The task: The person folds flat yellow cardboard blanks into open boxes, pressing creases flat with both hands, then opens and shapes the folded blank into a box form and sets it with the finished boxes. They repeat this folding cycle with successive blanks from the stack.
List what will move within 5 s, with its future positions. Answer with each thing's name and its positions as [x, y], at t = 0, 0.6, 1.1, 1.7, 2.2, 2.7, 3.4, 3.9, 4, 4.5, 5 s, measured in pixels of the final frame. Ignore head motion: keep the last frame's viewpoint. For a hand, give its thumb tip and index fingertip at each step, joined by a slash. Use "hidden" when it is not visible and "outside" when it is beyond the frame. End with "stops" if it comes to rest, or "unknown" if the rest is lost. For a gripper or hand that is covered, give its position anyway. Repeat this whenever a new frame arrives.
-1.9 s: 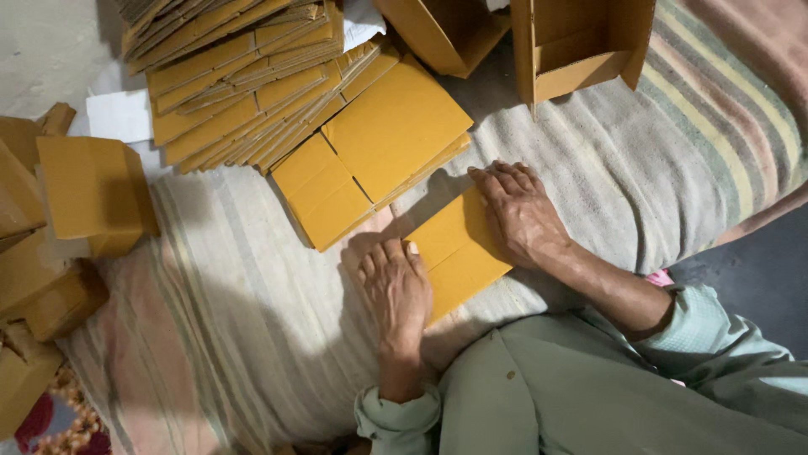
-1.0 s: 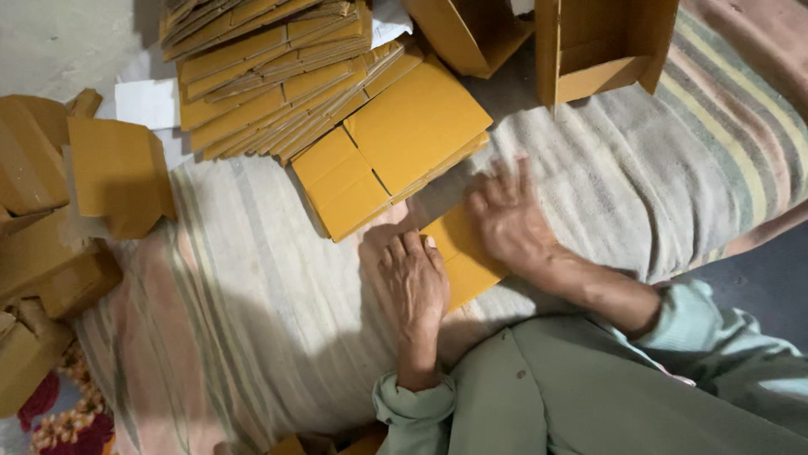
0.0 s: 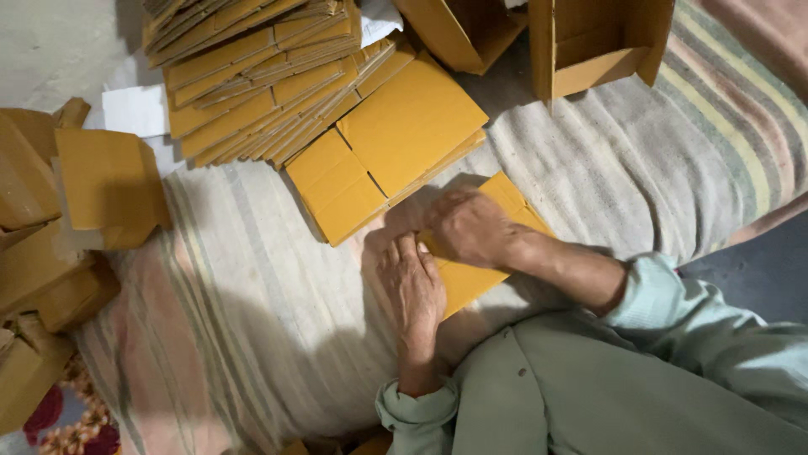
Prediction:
left hand: [423, 247]/[418, 235] [434, 247]/[416, 216] [492, 292]/[445, 230] [482, 294]/[443, 232] [478, 277]/[420, 236] [442, 259]/[411, 227] [440, 245]/[410, 215] [433, 236]/[426, 233] [433, 230]/[426, 235] [444, 231]/[437, 232] [436, 225]/[428, 232]
right hand: [430, 243]/[438, 224] [469, 310]/[432, 230] [477, 279]/[449, 219] [483, 287]/[450, 222] [477, 294]/[471, 202] [468, 251]/[467, 196] [445, 252]/[436, 203] [434, 236]/[445, 220] [437, 232]/[449, 216] [449, 228]/[457, 210] [454, 225]/[468, 216]

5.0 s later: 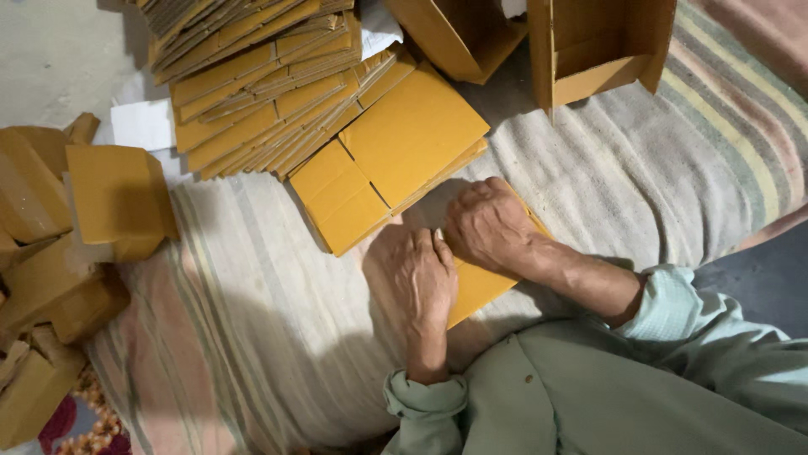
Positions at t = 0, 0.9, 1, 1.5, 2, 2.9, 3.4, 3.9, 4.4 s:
yellow cardboard box blank: [389, 157] [389, 157] [389, 157] [389, 157] [389, 157] [389, 157] [387, 149] [408, 200] [444, 239]
left hand: [440, 233]/[432, 240] [460, 259]/[427, 223] [491, 298]/[437, 236] [480, 312]/[439, 244] [434, 317]/[398, 256] [359, 260]/[344, 247] [338, 214]/[308, 212] [346, 310]/[324, 288] [342, 317]/[339, 282]
right hand: [458, 233]/[471, 224] [468, 233]/[464, 191] [462, 263]/[453, 199] [514, 297]/[465, 215] [515, 241]/[517, 182] [437, 193]/[435, 166] [451, 134]/[467, 100] [511, 206]/[513, 176] [545, 203]/[540, 178]

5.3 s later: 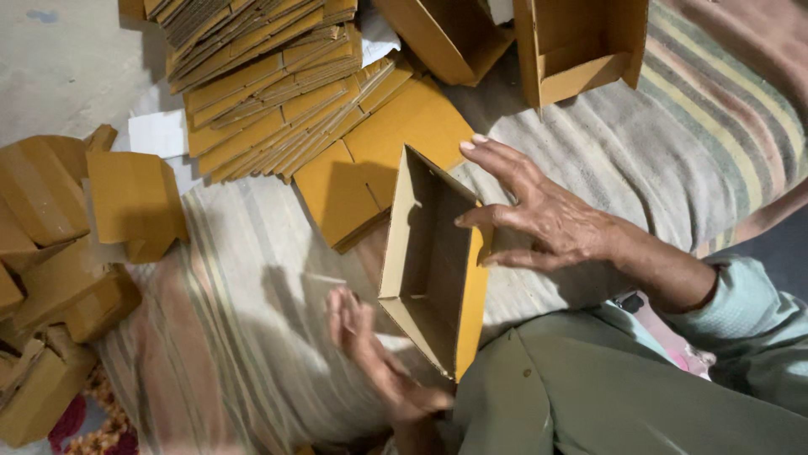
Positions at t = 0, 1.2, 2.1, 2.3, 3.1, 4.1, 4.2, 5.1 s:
yellow cardboard box blank: [434, 260] [437, 227] [434, 239] [447, 234] [444, 235] [445, 234] [437, 242] [446, 241]
left hand: [436, 389]/[356, 303] [404, 285]/[407, 271] [416, 274]/[353, 246] [404, 277]/[364, 242] [392, 284]/[375, 242] [415, 219]/[405, 214] [397, 228]/[387, 228] [408, 231]/[397, 227]
right hand: [491, 260]/[470, 222] [494, 244]/[497, 233] [442, 257]/[441, 184] [395, 295]/[373, 236] [379, 281]/[359, 237] [451, 216]/[442, 176] [459, 218]/[443, 176] [430, 229]/[424, 189]

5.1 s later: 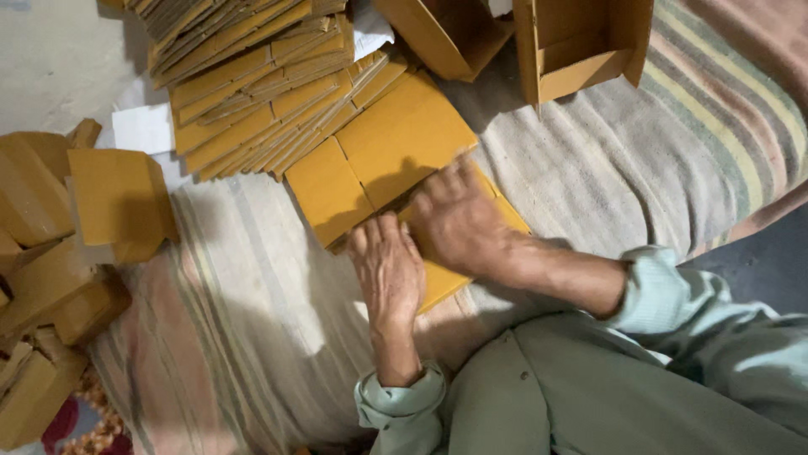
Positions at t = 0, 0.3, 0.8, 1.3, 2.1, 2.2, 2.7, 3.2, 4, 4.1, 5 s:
left hand: [403, 231]/[392, 227] [400, 229]/[393, 220] [403, 231]/[396, 222] [399, 227]/[393, 217] [468, 295]/[402, 237] [456, 295]/[396, 245] [465, 293]/[416, 244] [450, 288]/[422, 237] [404, 265]/[391, 248] [401, 264]/[390, 249] [417, 234]/[390, 212]
right hand: [425, 229]/[419, 188] [437, 220]/[433, 200] [412, 228]/[407, 200] [403, 240]/[398, 209] [465, 248]/[434, 211] [490, 233]/[454, 195] [464, 269]/[435, 224] [463, 281]/[444, 227] [412, 281]/[390, 225] [419, 267]/[401, 209] [442, 211]/[439, 168]

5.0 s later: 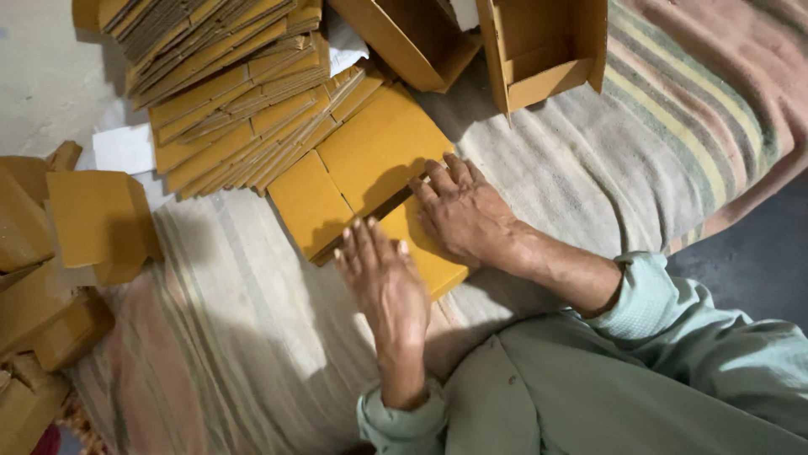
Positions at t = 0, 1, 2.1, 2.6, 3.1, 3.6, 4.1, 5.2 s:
left hand: [398, 243]/[372, 222] [422, 211]/[407, 202] [386, 240]/[373, 230] [397, 240]/[372, 233] [386, 242]/[373, 232] [385, 243]/[372, 226] [409, 254]/[385, 222] [442, 302]/[397, 269]
right hand: [424, 219]/[419, 177] [431, 217]/[433, 177] [419, 233]/[408, 192] [449, 204]/[448, 172] [438, 212]/[431, 170] [402, 246]/[394, 210] [434, 310]/[401, 230] [450, 292]/[436, 256]

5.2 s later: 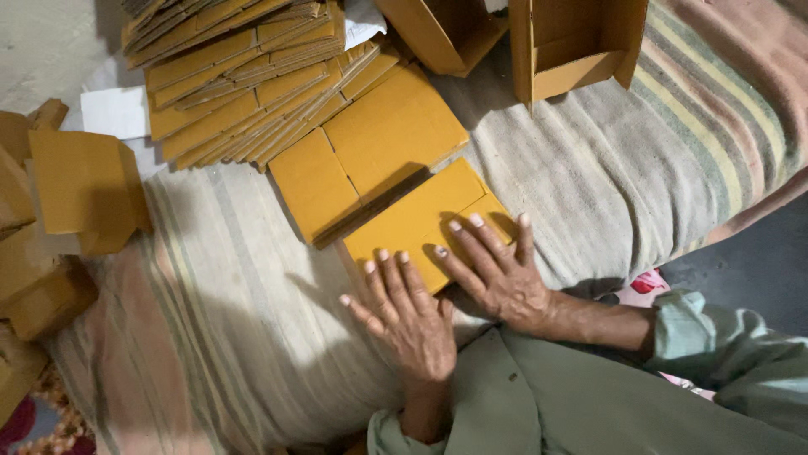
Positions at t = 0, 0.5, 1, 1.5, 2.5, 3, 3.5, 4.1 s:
yellow cardboard box blank: [428, 231] [422, 230] [426, 232] [427, 242] [442, 249] [440, 245] [445, 250] [440, 256]
left hand: [443, 293]/[401, 257] [413, 281]/[384, 260] [368, 268]/[364, 246] [353, 272]/[360, 243] [426, 306]/[406, 270] [410, 259]/[351, 231] [373, 310]/[372, 247] [358, 297]/[367, 250]
right hand: [452, 284]/[441, 246] [481, 239]/[488, 206] [482, 215]/[480, 184] [489, 229]/[475, 182] [535, 277]/[480, 219] [486, 231]/[490, 175] [412, 274]/[414, 208] [436, 243]/[438, 190]

